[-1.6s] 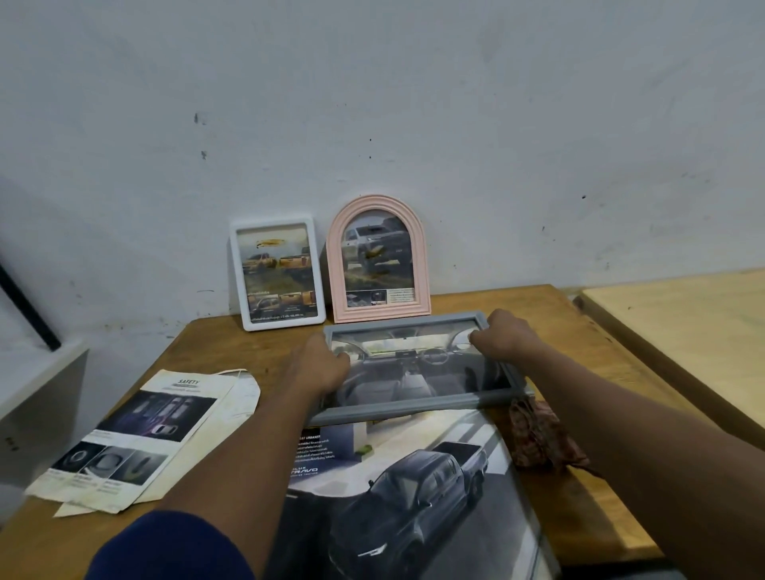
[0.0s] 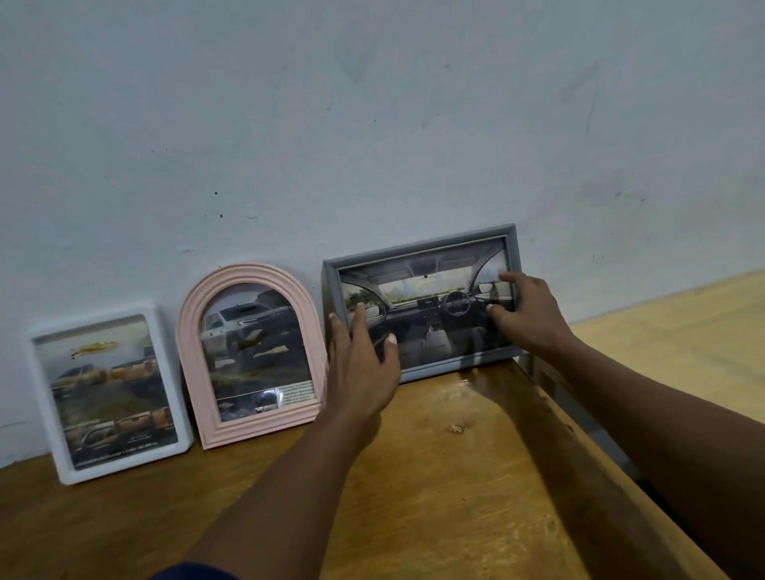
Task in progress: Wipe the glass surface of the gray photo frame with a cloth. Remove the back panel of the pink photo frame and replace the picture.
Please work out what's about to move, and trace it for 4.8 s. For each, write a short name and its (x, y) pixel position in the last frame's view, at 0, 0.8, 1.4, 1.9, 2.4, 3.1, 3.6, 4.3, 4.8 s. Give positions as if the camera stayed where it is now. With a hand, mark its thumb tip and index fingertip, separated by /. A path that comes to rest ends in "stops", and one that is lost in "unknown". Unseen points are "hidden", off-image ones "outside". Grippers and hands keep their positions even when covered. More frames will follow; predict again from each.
pink arched photo frame: (255, 355) (255, 355) (255, 355) (252, 357) (263, 393) (230, 525) (266, 540) (266, 556) (255, 578)
brown arched back panel: hidden hidden hidden hidden hidden (213, 562) (260, 540) (271, 524) (277, 491)
arched picture with ADVANCED print: (256, 352) (256, 352) (256, 352) (251, 354) (259, 386) hidden hidden hidden hidden
left hand: (394, 335)/(361, 299) (371, 337)/(331, 297) (235, 384)/(207, 346) (232, 381)/(189, 349) (202, 400)/(188, 375) (146, 357)/(196, 367) (188, 485)/(190, 467) (223, 496)/(224, 461) (217, 504)/(212, 464)
right hand: (490, 310)/(500, 275) (463, 314)/(473, 279) (310, 350)/(323, 309) (312, 361)/(316, 350) (326, 350)/(324, 341) (214, 377)/(239, 391) (316, 479)/(346, 438) (299, 464)/(331, 430) (339, 394)/(341, 385)

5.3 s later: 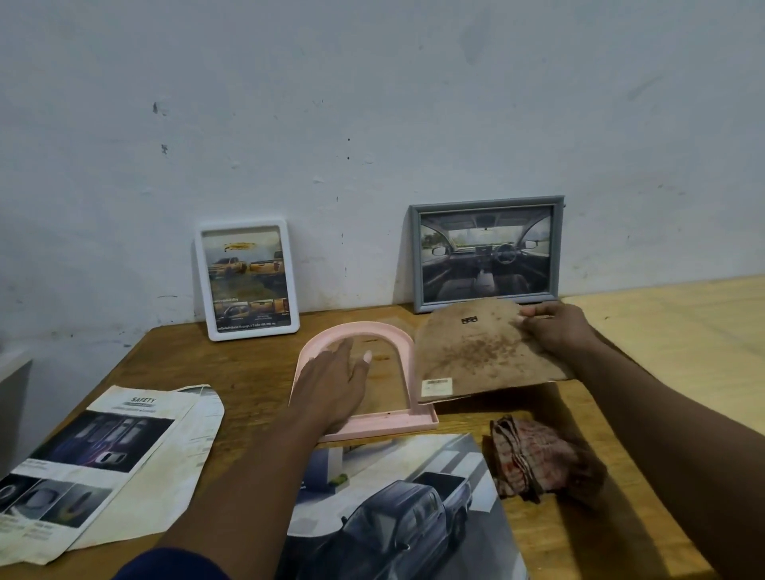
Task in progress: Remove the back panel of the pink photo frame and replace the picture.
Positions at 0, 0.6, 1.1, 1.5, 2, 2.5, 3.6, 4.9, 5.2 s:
brown arched back panel: (484, 350) (404, 366) (461, 319) (552, 349) (511, 358) stops
arched picture with ADVANCED print: hidden (384, 421) (413, 371) (412, 362) (403, 364) (389, 362) (359, 575) (370, 557) (370, 557)
left hand: (365, 355)/(351, 336) (336, 348)/(326, 334) (349, 357)/(338, 340) (366, 377)/(357, 348) (341, 380)/(345, 344) (352, 364)/(346, 339) (328, 542)/(320, 510) (310, 401)/(305, 388) (312, 399)/(305, 384)
right hand: (514, 319)/(517, 316) (438, 324)/(443, 318) (500, 281)/(496, 288) (589, 315)/(589, 324) (513, 345)/(522, 332) (422, 342)/(422, 324) (421, 531)/(427, 524) (390, 390)/(417, 370) (419, 367)/(427, 352)

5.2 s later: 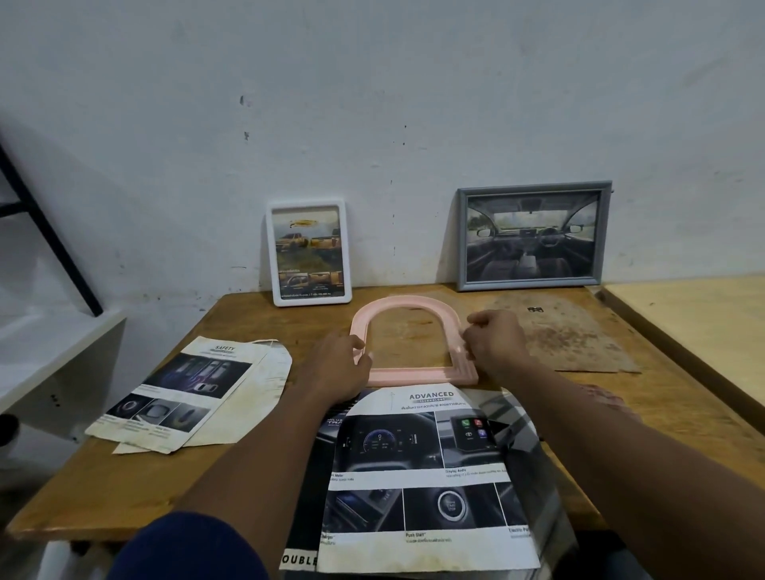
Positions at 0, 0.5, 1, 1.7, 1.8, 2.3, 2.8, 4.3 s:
arched car picture with white back: (245, 398) (245, 398) (245, 398) (245, 398) (245, 398) (238, 403) (297, 340) (396, 341)
SAFETY brochure sheet: (180, 391) (180, 391) (180, 391) (180, 391) (180, 391) (172, 388) (188, 385) (205, 387)
left hand: (370, 352)/(362, 341) (360, 350)/(355, 334) (364, 352)/(359, 339) (312, 334)/(306, 331) (281, 344)/(276, 337) (228, 385)/(239, 367) (254, 368)/(257, 357) (482, 332)/(474, 316)
right hand: (466, 331)/(473, 319) (440, 345)/(451, 331) (435, 345)/(443, 339) (353, 319)/(361, 308) (312, 337)/(321, 326) (248, 389)/(260, 343) (333, 313)/(324, 282) (563, 332)/(597, 318)

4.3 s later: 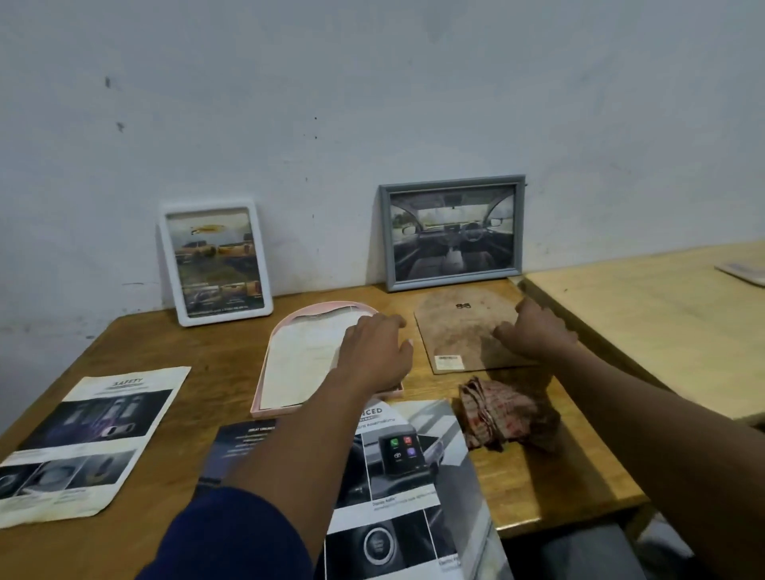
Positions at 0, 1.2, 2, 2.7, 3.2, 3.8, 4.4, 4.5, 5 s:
brown arched back panel: (475, 329) (372, 306) (333, 353) stops
arched car picture with white back: (320, 356) (343, 370) hidden hidden hidden hidden hidden hidden hidden
left hand: (410, 338)/(402, 321) (334, 307)/(325, 296) (277, 351)/(277, 337) (309, 350)/(298, 331) (313, 346)/(304, 323) (314, 344)/(306, 323) (310, 339)/(298, 318) (305, 335)/(296, 314) (316, 341)/(305, 323)
right hand: (489, 329)/(519, 311) (405, 312)/(417, 303) (352, 346)/(367, 339) (343, 334)/(360, 322) (336, 335)/(353, 318) (333, 331)/(342, 314) (369, 316)/(369, 317) (360, 327)/(362, 323) (343, 339)/(355, 321)

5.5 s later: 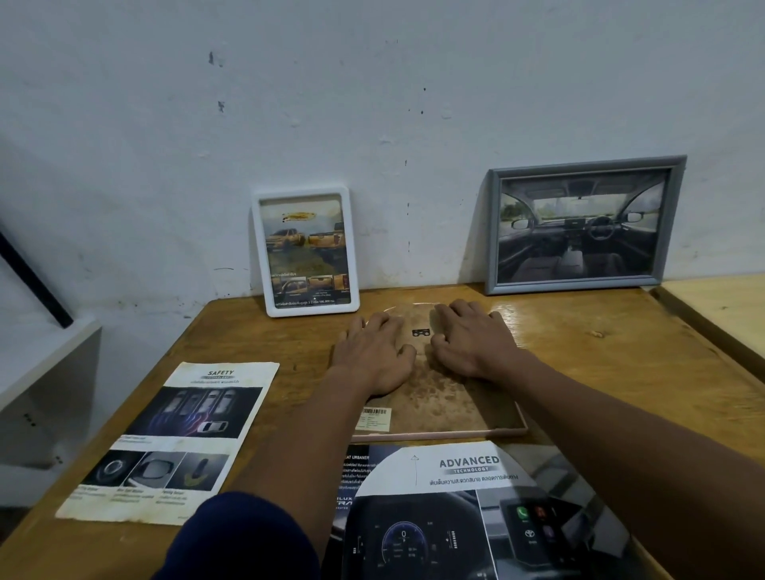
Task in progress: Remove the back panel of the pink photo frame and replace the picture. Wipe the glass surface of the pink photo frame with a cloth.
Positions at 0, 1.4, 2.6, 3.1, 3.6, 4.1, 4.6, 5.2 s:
pink arched photo frame: (428, 374) (425, 364) (463, 325) (443, 360) (450, 363) (457, 374) (460, 363) (448, 359)
brown arched back panel: (427, 368) (424, 362) (468, 319) hidden hidden hidden hidden hidden
arched car picture with white back: hidden hidden hidden (444, 355) (451, 359) (454, 367) (461, 357) (446, 367)
reddish checked cloth: (695, 481) (695, 481) (695, 481) (695, 481) (695, 481) (673, 518) (562, 337) (417, 324)
left hand: (411, 342)/(403, 315) (403, 367)/(394, 336) (421, 210)/(422, 233) (405, 359)/(381, 343) (470, 372)/(445, 334) (563, 415)/(528, 363) (434, 341)/(417, 307) (395, 345)/(383, 308)
right hand: (432, 334)/(437, 311) (437, 360)/(435, 336) (481, 213)/(470, 223) (478, 362)/(482, 337) (541, 392)/(535, 364) (631, 482)/(616, 436) (547, 328)/(536, 312) (415, 332)/(405, 321)

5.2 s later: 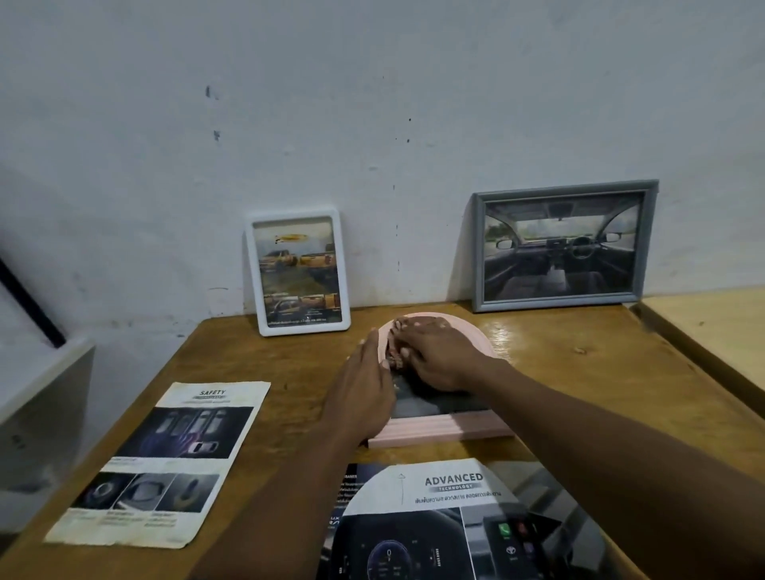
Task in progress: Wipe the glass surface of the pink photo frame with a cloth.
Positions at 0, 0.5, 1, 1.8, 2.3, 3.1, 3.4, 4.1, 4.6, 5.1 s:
arched car picture with white back: (435, 385) (435, 383) (432, 372) (435, 369) (440, 370) (443, 373) (443, 373) (433, 372) (434, 367) (429, 367)
reddish checked cloth: (406, 343) (412, 348) (399, 359) (413, 396) (402, 403) (467, 352) (457, 341) (478, 405) (406, 439) (433, 437)
left hand: (386, 364)/(374, 327) (389, 359)/(372, 325) (371, 344)/(360, 322) (379, 346)/(364, 328) (376, 344)/(372, 342) (406, 352)/(383, 339) (406, 356)/(381, 336) (400, 351)/(380, 342) (375, 325)/(369, 318) (420, 419)/(423, 386)
right hand: (406, 351)/(396, 340) (422, 351)/(421, 326) (410, 373)/(384, 348) (437, 400)/(400, 385) (401, 414)/(394, 394) (480, 348)/(455, 327) (458, 330)/(450, 319) (483, 399)/(478, 367) (431, 374)/(413, 351) (464, 379)/(468, 346)

